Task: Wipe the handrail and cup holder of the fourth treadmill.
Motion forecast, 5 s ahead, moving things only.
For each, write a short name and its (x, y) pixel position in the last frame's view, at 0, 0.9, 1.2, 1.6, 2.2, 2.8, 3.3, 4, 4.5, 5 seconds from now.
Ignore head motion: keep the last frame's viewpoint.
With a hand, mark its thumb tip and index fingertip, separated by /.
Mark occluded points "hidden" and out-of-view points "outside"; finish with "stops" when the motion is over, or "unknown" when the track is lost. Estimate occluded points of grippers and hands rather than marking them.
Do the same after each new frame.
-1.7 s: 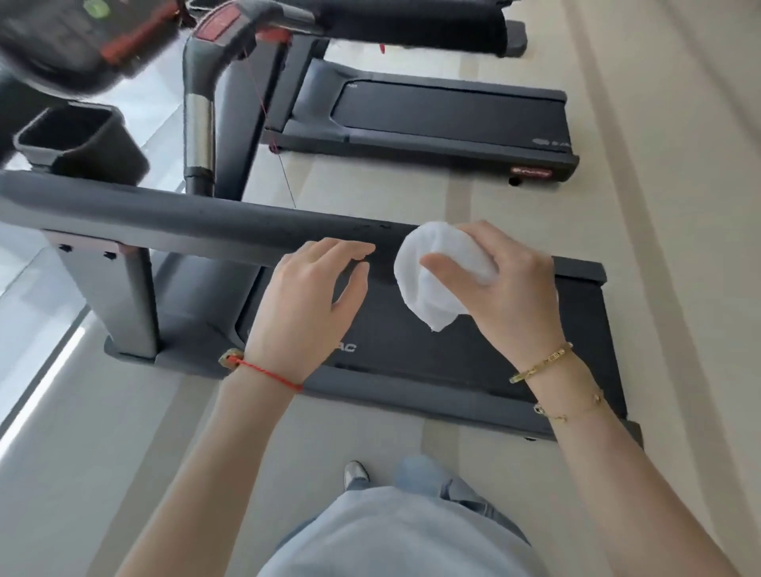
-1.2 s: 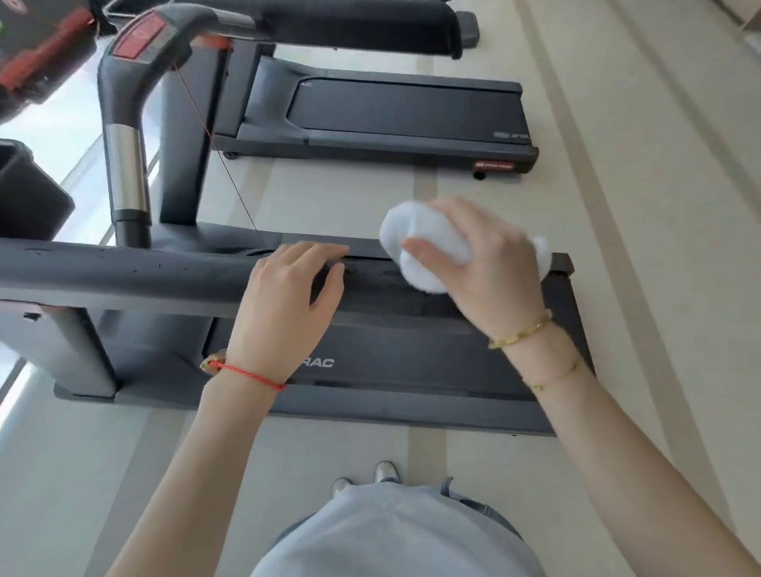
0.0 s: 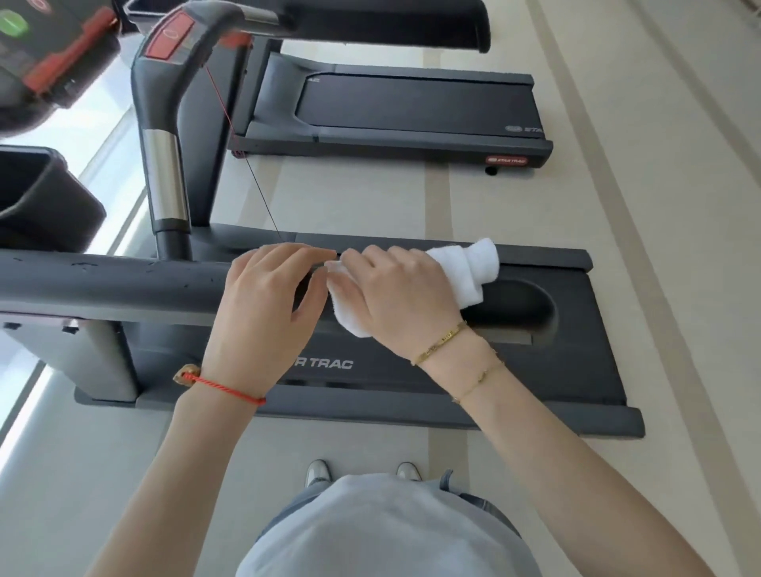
white cleaning cloth: (414, 283) (375, 288) (315, 286) (393, 285) (495, 291) (526, 304) (538, 306) (447, 293) (282, 279) (140, 266)
left hand: (318, 273)/(328, 260) (221, 265)/(239, 257) (225, 271)/(244, 264) (257, 275)/(275, 268) (362, 282)/(372, 276) (433, 292)/(438, 281) (431, 294)/(436, 280) (351, 290)/(359, 275) (151, 269)/(163, 251) outside/(16, 243)
right hand: (342, 269)/(361, 269) (323, 273)/(342, 256) (253, 266)/(288, 263) (347, 251)/(370, 285) (486, 260)/(496, 286) (540, 290)/(530, 276) (550, 289)/(532, 282) (394, 301)/(408, 260) (222, 283)/(252, 249) (78, 275)/(115, 229)

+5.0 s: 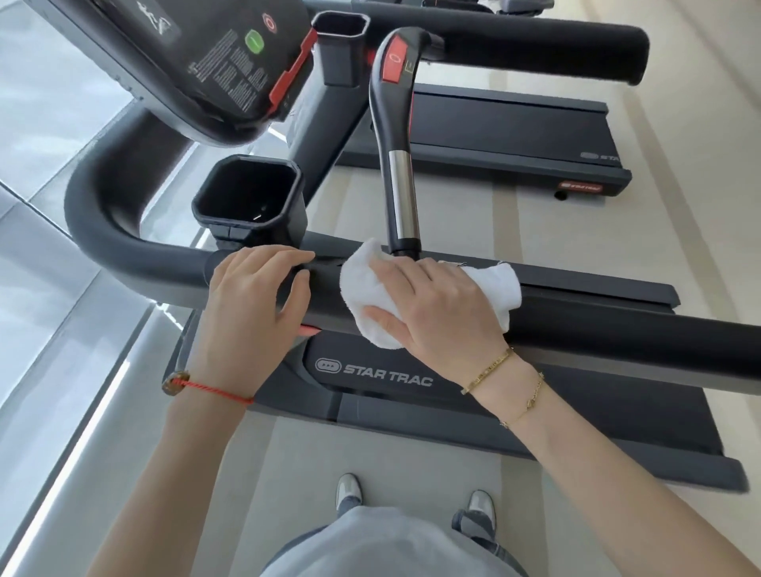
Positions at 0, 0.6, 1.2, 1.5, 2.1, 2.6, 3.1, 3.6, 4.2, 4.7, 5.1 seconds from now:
white cleaning cloth: (419, 292) (431, 300) (504, 313) (442, 303) (330, 280) (307, 276) (306, 282) (304, 282) (305, 282) (309, 280) (318, 288)
left hand: (296, 275)/(305, 260) (312, 278)/(324, 266) (322, 275)/(334, 267) (323, 276)/(332, 267) (207, 241)/(222, 231) (161, 235)/(179, 251) (157, 231)/(176, 252) (159, 234)/(179, 255) (194, 234)/(199, 257) (228, 240)/(237, 245) (235, 244)/(243, 253)
right hand: (371, 297)/(385, 252) (385, 288)/(407, 268) (447, 293)/(467, 279) (388, 289)/(412, 268) (273, 269)/(307, 255) (255, 258)/(290, 253) (262, 251)/(296, 258) (257, 253)/(296, 256) (260, 260)/(295, 256) (261, 260)/(294, 252) (274, 257)/(301, 259)

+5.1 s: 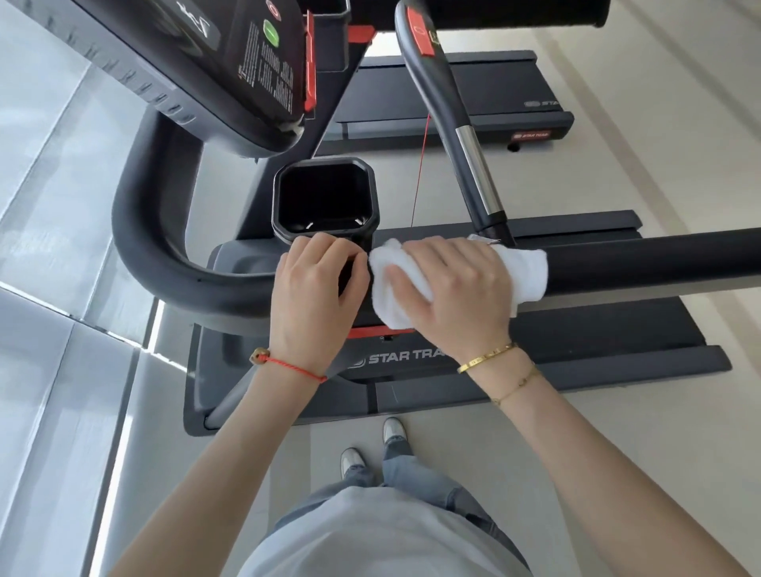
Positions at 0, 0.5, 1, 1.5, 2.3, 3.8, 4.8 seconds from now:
white cleaning cloth: (449, 280) (526, 269) (663, 259) (751, 252) outside (521, 265) (368, 214)
left hand: (351, 255)/(354, 263) (400, 255)/(404, 259) (537, 242)/(532, 247) (595, 234)/(587, 243) (685, 234)/(675, 241) (413, 255)/(419, 253) (278, 203)/(265, 178)
right hand: (402, 259)/(414, 256) (482, 255)/(490, 243) (627, 233)/(618, 237) (721, 220)/(708, 238) outside (468, 261)/(477, 247) (353, 190)/(381, 198)

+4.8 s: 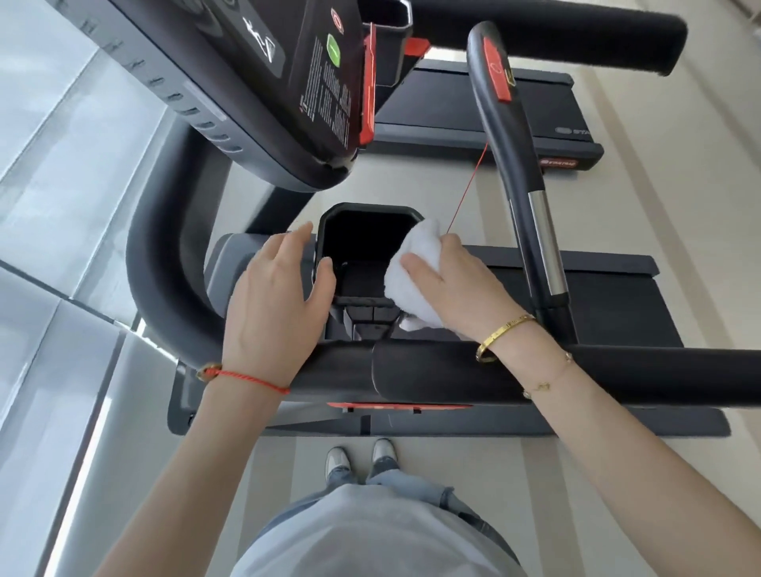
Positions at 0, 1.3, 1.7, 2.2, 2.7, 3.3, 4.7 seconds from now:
white cleaning cloth: (416, 276) (414, 244) (373, 229) (418, 253) (422, 269) (427, 267) (401, 299)
left hand: (322, 259)/(309, 225) (324, 253)/(316, 221) (325, 254)/(316, 220) (328, 249)/(322, 200) (331, 249)/(327, 204) (329, 248)/(326, 204) (317, 234)/(326, 201)
right hand: (405, 250)/(432, 258) (377, 225)/(380, 200) (342, 223)/(336, 200) (381, 223)/(383, 202) (391, 238)/(409, 213) (421, 277)/(397, 232) (400, 324)/(382, 292)

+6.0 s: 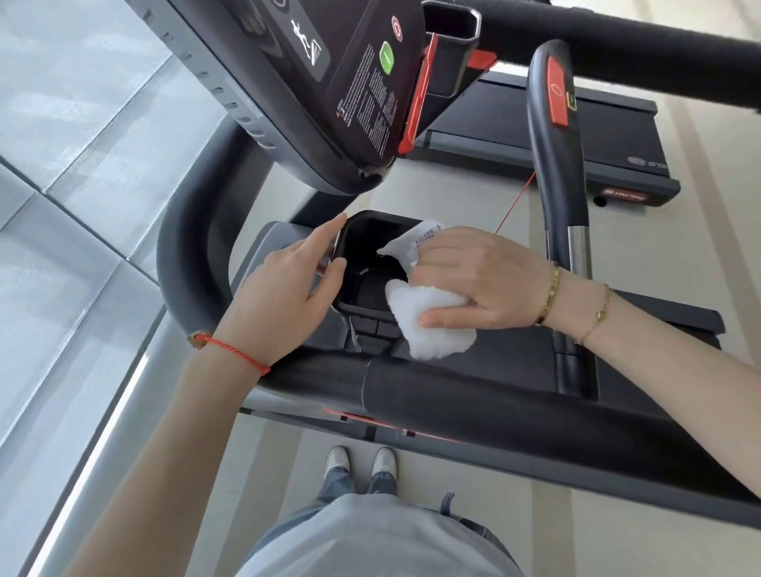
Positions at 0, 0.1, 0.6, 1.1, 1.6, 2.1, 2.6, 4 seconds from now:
white cleaning cloth: (426, 297) (424, 299) (459, 231) (398, 235) (387, 234) (393, 235) (379, 233) (415, 257)
right hand: (406, 302)/(419, 283) (408, 295)/(419, 282) (464, 223)/(486, 198) (390, 236)/(393, 199) (374, 233)/(389, 201) (377, 239)/(389, 202) (364, 240)/(377, 198) (420, 253)/(419, 202)

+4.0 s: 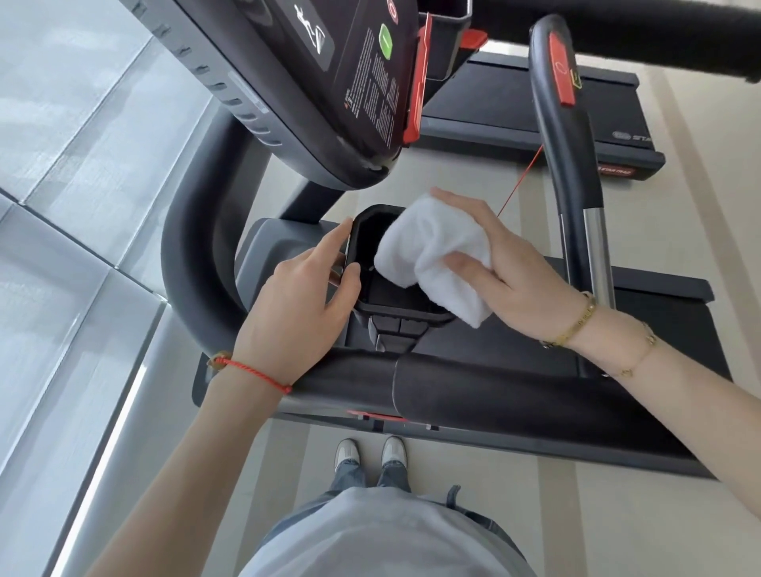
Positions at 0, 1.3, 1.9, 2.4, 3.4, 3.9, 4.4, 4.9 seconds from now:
white cleaning cloth: (434, 252) (409, 301) (442, 282) (422, 302) (424, 302) (442, 285) (436, 292) (441, 305)
left hand: (357, 266)/(355, 213) (342, 257)/(354, 225) (345, 266)/(352, 224) (341, 260)/(352, 224) stops
right hand: (441, 248)/(434, 195) (365, 299)/(403, 300) (421, 324)/(435, 295) (369, 321)/(403, 306) (365, 292)/(389, 303) (432, 326)/(427, 282) (386, 328)/(431, 310) (419, 328)/(423, 298)

